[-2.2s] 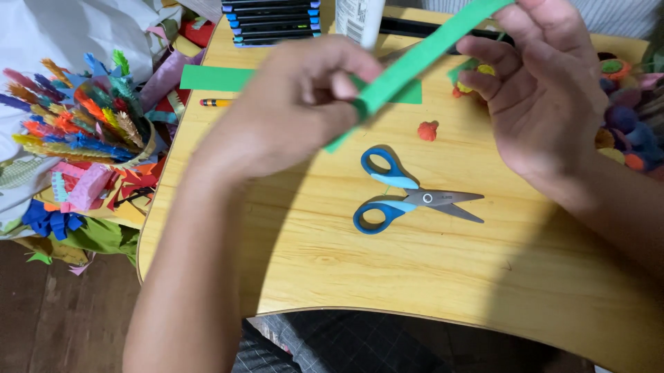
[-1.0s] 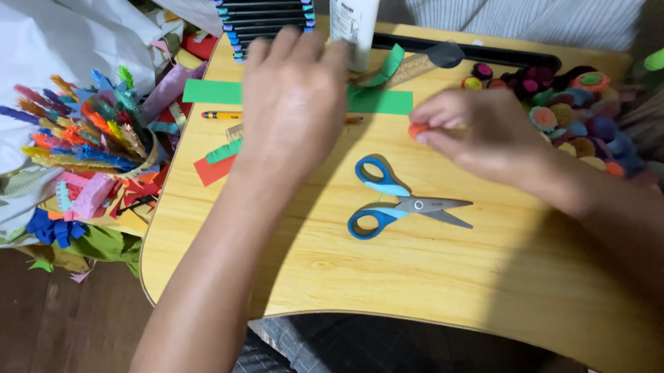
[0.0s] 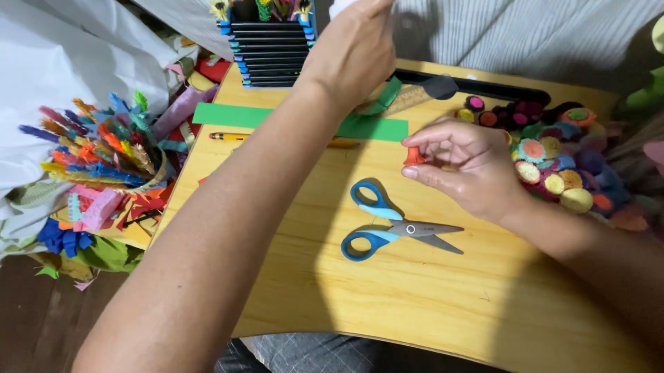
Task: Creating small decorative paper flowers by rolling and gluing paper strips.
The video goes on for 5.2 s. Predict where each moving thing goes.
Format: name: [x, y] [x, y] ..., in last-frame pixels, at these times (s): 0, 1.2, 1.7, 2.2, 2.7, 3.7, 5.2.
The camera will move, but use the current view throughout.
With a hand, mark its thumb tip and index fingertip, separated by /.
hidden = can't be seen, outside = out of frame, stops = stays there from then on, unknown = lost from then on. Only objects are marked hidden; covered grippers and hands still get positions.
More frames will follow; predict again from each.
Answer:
small orange rolled paper flower: [414, 157] [401, 164] [397, 166] [396, 167] [396, 168] [397, 165] [401, 160]
white glue bottle with orange nozzle: [340, 8] [357, 61] [342, 82] [340, 97] [344, 96] [354, 105] [347, 87]
left hand: [380, 60]/[377, 41] [377, 111]/[363, 87] [372, 111]/[358, 87] [381, 117]/[369, 92] [382, 116]/[370, 93] [392, 125]/[374, 96] [379, 110]/[362, 90]
right hand: [403, 174]/[407, 142] [389, 183]/[394, 153] [388, 184]/[394, 156] [391, 182]/[401, 155] [391, 183]/[401, 155] [389, 180]/[400, 155] [390, 177]/[401, 148]

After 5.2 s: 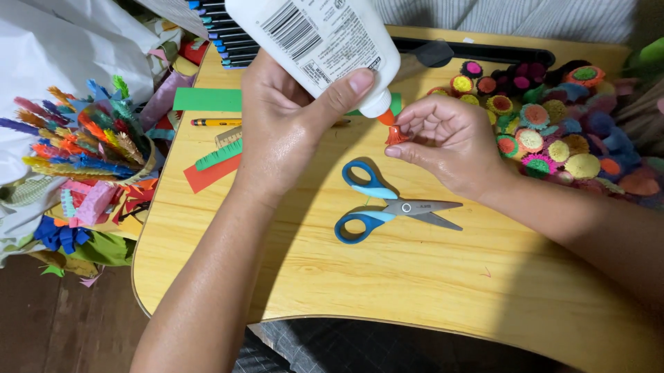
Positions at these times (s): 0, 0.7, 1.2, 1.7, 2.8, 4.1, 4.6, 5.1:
fringed green paper strip: [223, 153] [223, 153] [223, 153] [223, 153] [223, 153] [328, 135] [216, 163] [294, 107]
small orange rolled paper flower: [396, 136] [396, 137] [395, 139] [389, 153] [390, 150] [395, 133] [404, 120] [407, 116]
white glue bottle with orange nozzle: [316, 39] [309, 61] [328, 52] [421, 15] [346, 72] [326, 44] stops
left hand: [367, 78]/[347, 56] [376, 88]/[363, 64] [379, 85]/[352, 53] [372, 19]/[371, 32] [346, 20]/[354, 35] [324, 125]/[319, 113] [357, 117]/[350, 117] [349, 74]/[344, 69]
right hand: [386, 156]/[397, 124] [386, 156]/[400, 125] [385, 159]/[396, 130] [383, 168]/[385, 139] [382, 166]/[385, 141] [387, 152]/[392, 126] [395, 138]/[404, 114] [399, 133]/[407, 107]

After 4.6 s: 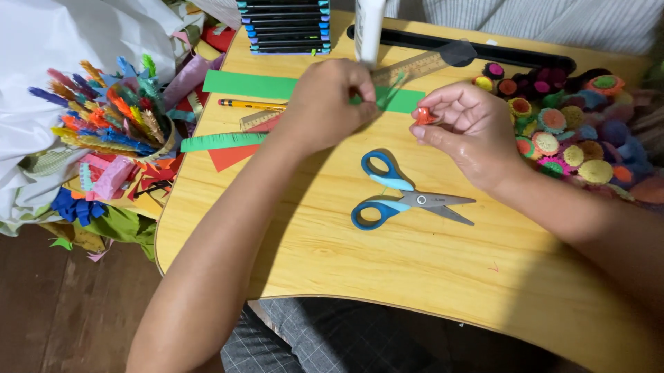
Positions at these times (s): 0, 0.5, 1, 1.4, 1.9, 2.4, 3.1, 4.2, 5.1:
fringed green paper strip: [254, 139] [369, 81] [289, 114] [290, 175] [239, 194] [241, 189] [404, 106] [248, 156] [260, 155]
left hand: [376, 110]/[370, 109] [379, 66]/[375, 61] [234, 111]/[235, 149] [241, 193]/[230, 208] [376, 182]/[374, 168] [358, 163]/[390, 130] [397, 103]/[387, 114] [405, 133]/[395, 135] [408, 126]/[396, 133]
right hand: [412, 133]/[423, 110] [416, 128]/[426, 104] [418, 124]/[430, 99] [416, 126]/[428, 101] [414, 127]/[426, 103] [413, 128]/[426, 103] [414, 131]/[422, 100] [419, 134]/[419, 105] [424, 127]/[419, 113]

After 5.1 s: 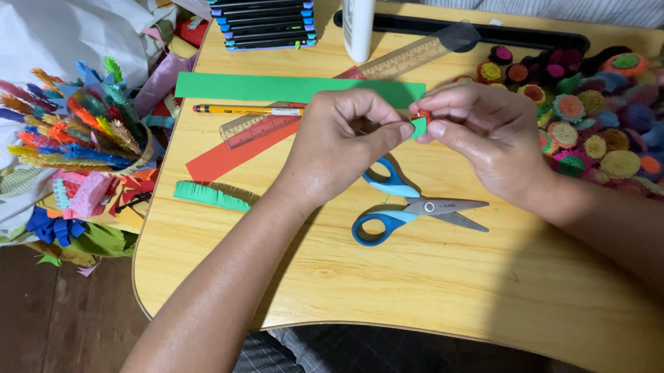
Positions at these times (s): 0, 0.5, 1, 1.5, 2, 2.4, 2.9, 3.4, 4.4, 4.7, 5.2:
small orange rolled paper flower: [423, 115] [425, 117] [427, 119] [428, 118] [426, 121] [426, 120] [426, 123] [427, 127] [430, 158] [430, 162] [422, 146]
left hand: [413, 127]/[399, 136] [415, 127]/[396, 139] [416, 127]/[397, 140] [416, 128]/[397, 141] [408, 127]/[401, 133] [408, 125]/[402, 135] [405, 128]/[397, 135] [408, 130]/[400, 135] [424, 158]/[437, 155] [425, 164]/[435, 162] [419, 148]/[421, 149]
right hand: [430, 127]/[424, 110] [428, 131]/[425, 112] [427, 133]/[428, 116] [429, 128]/[432, 111] [425, 131]/[439, 79] [428, 129]/[452, 63] [429, 130]/[453, 63] [430, 134]/[452, 62] [438, 158]/[417, 63] [438, 165]/[406, 71] [430, 144]/[435, 111]

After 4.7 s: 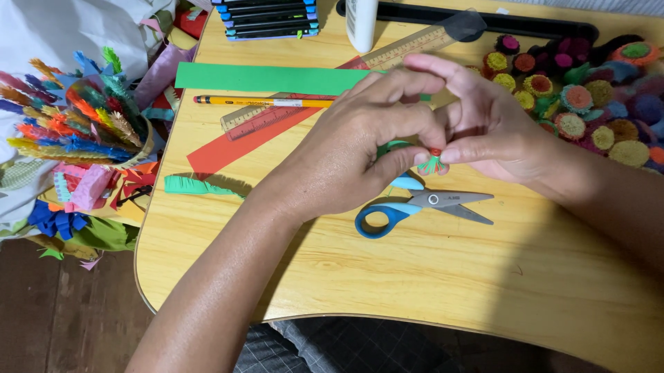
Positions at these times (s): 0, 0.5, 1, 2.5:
fringed green paper strip: [220, 190] [242, 192] [250, 190] [256, 183]
small orange rolled paper flower: [435, 153] [426, 137] [425, 123] [431, 118]
left hand: [431, 155]/[440, 153] [424, 138]/[426, 139] [419, 124]/[414, 120] [422, 118]/[411, 119]
right hand: [443, 156]/[411, 60] [435, 136]/[440, 101] [433, 120]/[435, 114] [438, 133]/[436, 112]

